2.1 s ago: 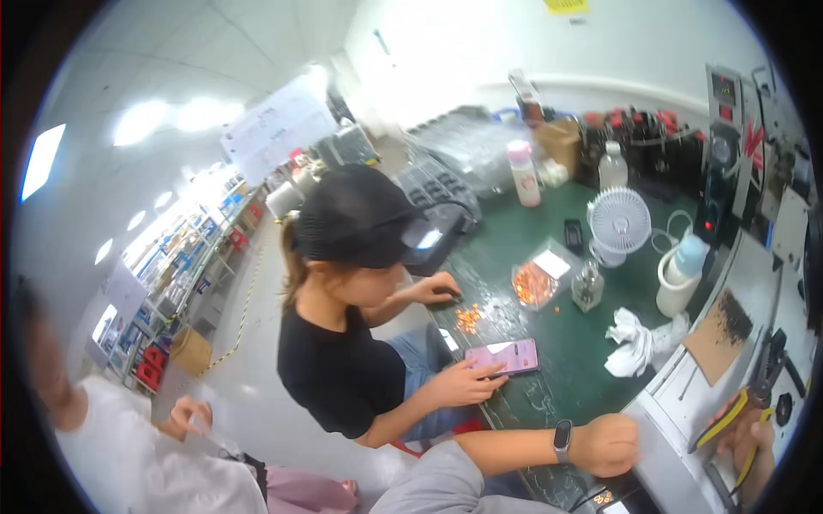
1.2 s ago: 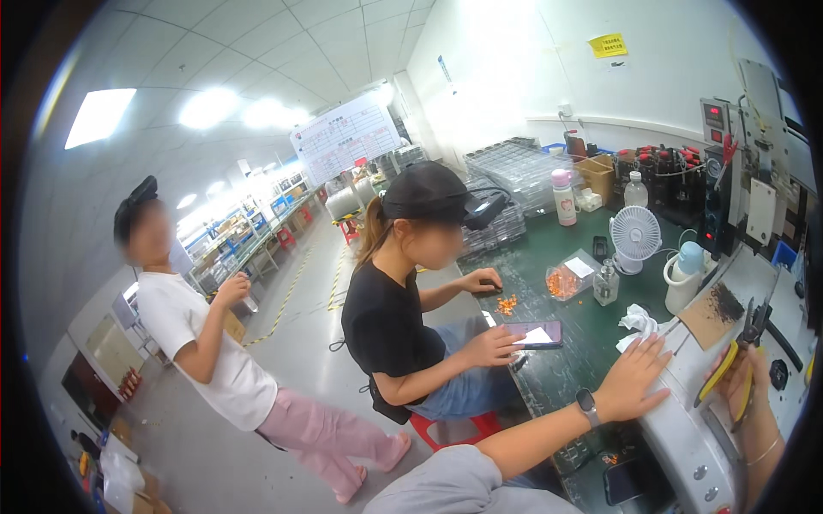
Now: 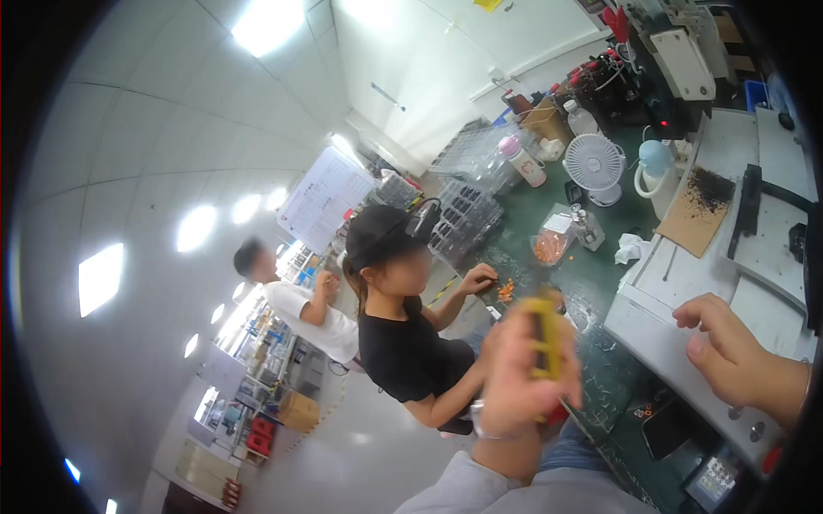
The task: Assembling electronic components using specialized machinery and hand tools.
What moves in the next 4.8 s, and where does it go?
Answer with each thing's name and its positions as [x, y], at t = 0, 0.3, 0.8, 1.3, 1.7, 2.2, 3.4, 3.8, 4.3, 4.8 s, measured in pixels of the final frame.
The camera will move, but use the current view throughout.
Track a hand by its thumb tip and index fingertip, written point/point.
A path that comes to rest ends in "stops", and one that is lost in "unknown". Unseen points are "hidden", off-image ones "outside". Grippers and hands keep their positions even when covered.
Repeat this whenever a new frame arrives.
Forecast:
yellow-handled pliers: [545, 337] [667, 341] [674, 309] [704, 278] [740, 163] [718, 52] [704, 29] [689, 20] [697, 40] [693, 27]
white wiping cloth: [631, 248] [631, 248] [631, 248] [631, 248] [631, 248] [631, 248] [631, 248] [631, 248] [640, 256] [689, 220]
left hand: [541, 379]/[553, 293] [662, 399]/[674, 326] [695, 365]/[670, 283] [715, 345]/[693, 250] [754, 214]/[753, 163] [741, 187]/[748, 153] [741, 196]/[744, 206] [666, 198]/[660, 190] [639, 254]/[634, 251] [674, 207]/[688, 194]
right hand: [691, 353]/[684, 321] [691, 370]/[682, 338] [653, 427]/[680, 299] [672, 396]/[704, 272] [721, 274]/[753, 153] [737, 102]/[738, 64] [738, 64]/[750, 62] [736, 60]/[747, 60] [718, 63]/[728, 49] [720, 49]/[723, 30]

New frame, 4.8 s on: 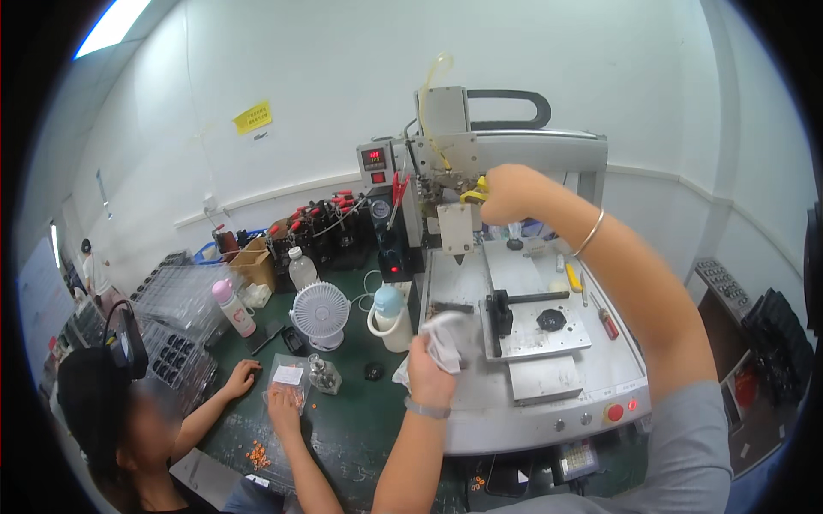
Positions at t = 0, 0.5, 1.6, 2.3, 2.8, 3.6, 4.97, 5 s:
yellow-handled pliers: [475, 191] [468, 173] [478, 184] [463, 162] [494, 192] [485, 202] [484, 212] [485, 212]
white wiping cloth: [445, 339] [457, 353] [454, 352] [456, 353] [418, 275] [447, 264] stops
left hand: [422, 333]/[432, 320] [432, 342]/[444, 331] [429, 342]/[443, 329] [431, 341]/[445, 329] [399, 271]/[407, 264] [449, 253]/[442, 253] stops
right hand: [496, 209]/[499, 192] [486, 190]/[489, 180] [506, 205]/[508, 179] [484, 207]/[493, 184] [515, 215]/[521, 195] [510, 231]/[527, 232] [500, 240]/[515, 241] [501, 240]/[515, 240]

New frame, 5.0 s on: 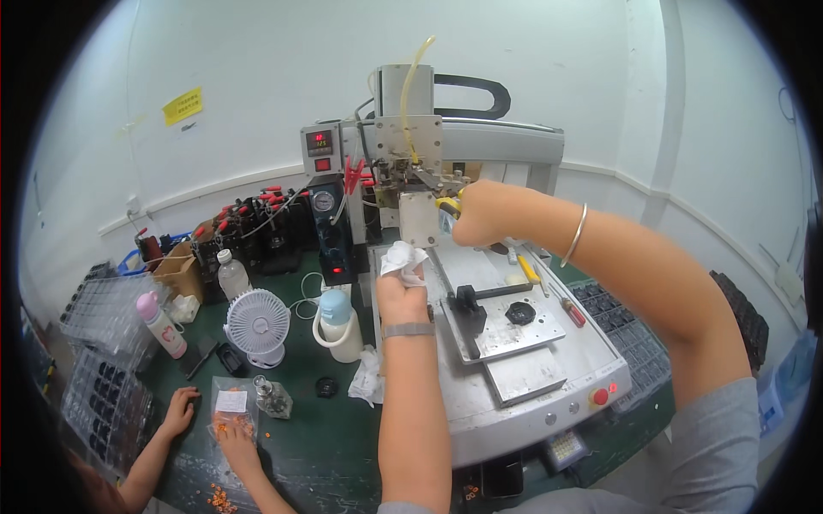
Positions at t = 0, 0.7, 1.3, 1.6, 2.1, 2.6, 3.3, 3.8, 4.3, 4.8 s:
yellow-handled pliers: [449, 200] [447, 207] [447, 212] [504, 245] [489, 227] [504, 178] [501, 191] [593, 300] [594, 324] [602, 317]
white wiping cloth: [404, 261] [401, 261] [400, 262] [367, 283] [339, 291] [343, 288] [338, 374] [339, 450] [363, 401] [363, 401]
thin metal rod: hidden hidden hidden hidden [414, 394] [414, 394] [414, 394] [414, 394] [396, 317] [375, 210]
left hand: [400, 250]/[395, 248] [395, 248]/[391, 246] [394, 253]/[392, 250] [356, 272]/[353, 291] [321, 282]/[327, 299] [325, 281]/[329, 288] [403, 109]/[384, 112] [338, 380]/[328, 371] [419, 400]/[400, 402] [374, 241]/[361, 246]
right hand: [469, 230]/[480, 231] [467, 238]/[480, 236] [466, 244]/[478, 242] [501, 256]/[494, 261] [491, 223]/[485, 239] [501, 179]/[487, 194] [504, 205]/[505, 215] [601, 328]/[589, 317] [591, 340]/[584, 330] [599, 341]/[590, 326]

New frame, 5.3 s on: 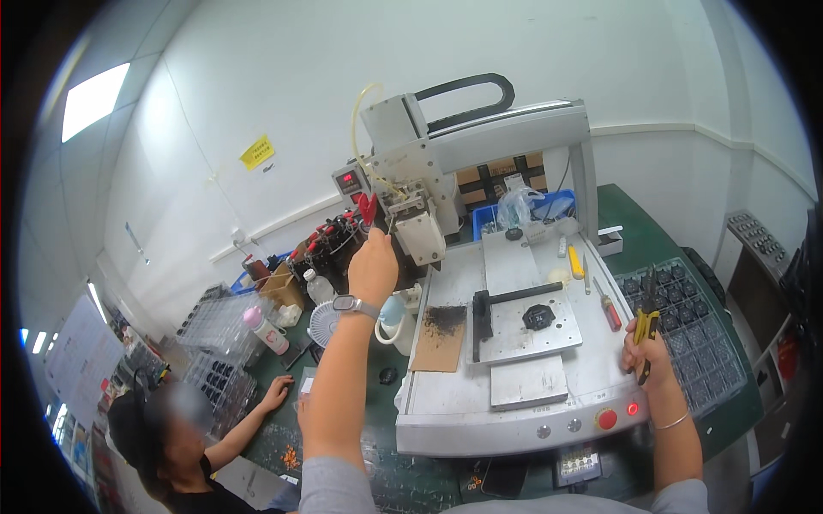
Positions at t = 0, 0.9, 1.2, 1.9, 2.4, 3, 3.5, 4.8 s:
yellow-handled pliers: [646, 321] [647, 328] [632, 330] [322, 380] [366, 362] hidden hidden [374, 346]
red-handled screwdriver: [611, 314] [611, 314] [611, 314] [611, 314] [611, 314] [611, 314] [607, 303] [394, 118]
left hand: [388, 238]/[379, 244] [382, 196]/[360, 200] [358, 213]/[338, 214] [345, 392]/[333, 379] [367, 342]/[370, 346] [386, 346]/[384, 324] [386, 354]/[365, 335] [525, 347]/[515, 328]
right hand: [636, 348]/[632, 327] [633, 360]/[632, 332] [626, 325]/[618, 332] [523, 335]/[517, 304] [615, 315]/[618, 303] [636, 319]/[639, 312] [609, 315]/[624, 318] [385, 121]/[380, 100]

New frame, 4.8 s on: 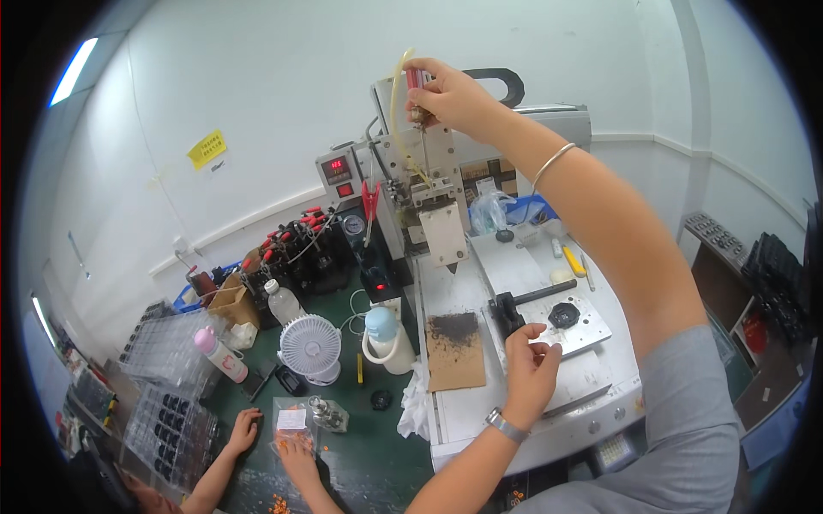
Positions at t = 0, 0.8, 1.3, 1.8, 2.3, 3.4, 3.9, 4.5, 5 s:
red-handled screwdriver: [417, 95] [423, 97] [409, 110] [416, 113] [410, 111] [411, 105] [408, 101] [407, 103] [403, 111]
left hand: [557, 348]/[542, 330] [554, 346]/[544, 331] [555, 346]/[547, 333] [554, 347]/[548, 334] [558, 347]/[553, 337] [591, 427]/[594, 372] [592, 422]/[588, 366] stops
right hand: [413, 94]/[404, 73] [395, 92]/[402, 85] [394, 82]/[383, 92] [386, 67]/[389, 87] [398, 95]/[390, 97] [400, 78]/[385, 95] [404, 88]/[383, 83] [392, 94]/[402, 91] [387, 92]/[385, 90]

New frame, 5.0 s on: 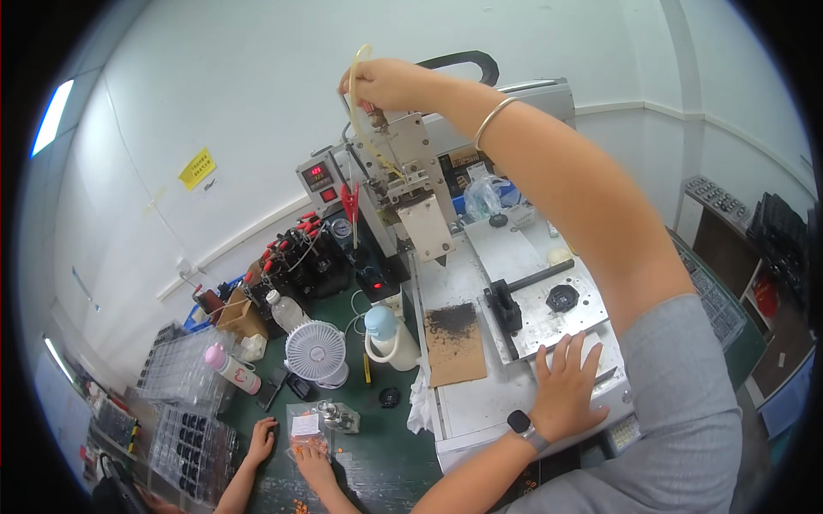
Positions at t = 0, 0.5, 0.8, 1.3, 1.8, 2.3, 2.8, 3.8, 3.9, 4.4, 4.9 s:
red-handled screwdriver: [372, 109] [375, 102] [388, 105] [374, 111] [376, 102] [387, 66] [385, 98] [375, 102] [375, 104] [379, 105] [383, 104]
right hand: [350, 93]/[350, 91] [363, 96]/[354, 91] [366, 93]/[382, 94] [362, 88]/[339, 90] [358, 96]/[363, 91] [369, 63]/[382, 62] [368, 89]/[374, 83] [352, 99]/[352, 92] [350, 103]/[354, 92] [359, 91]/[347, 91] [362, 101]/[375, 96]

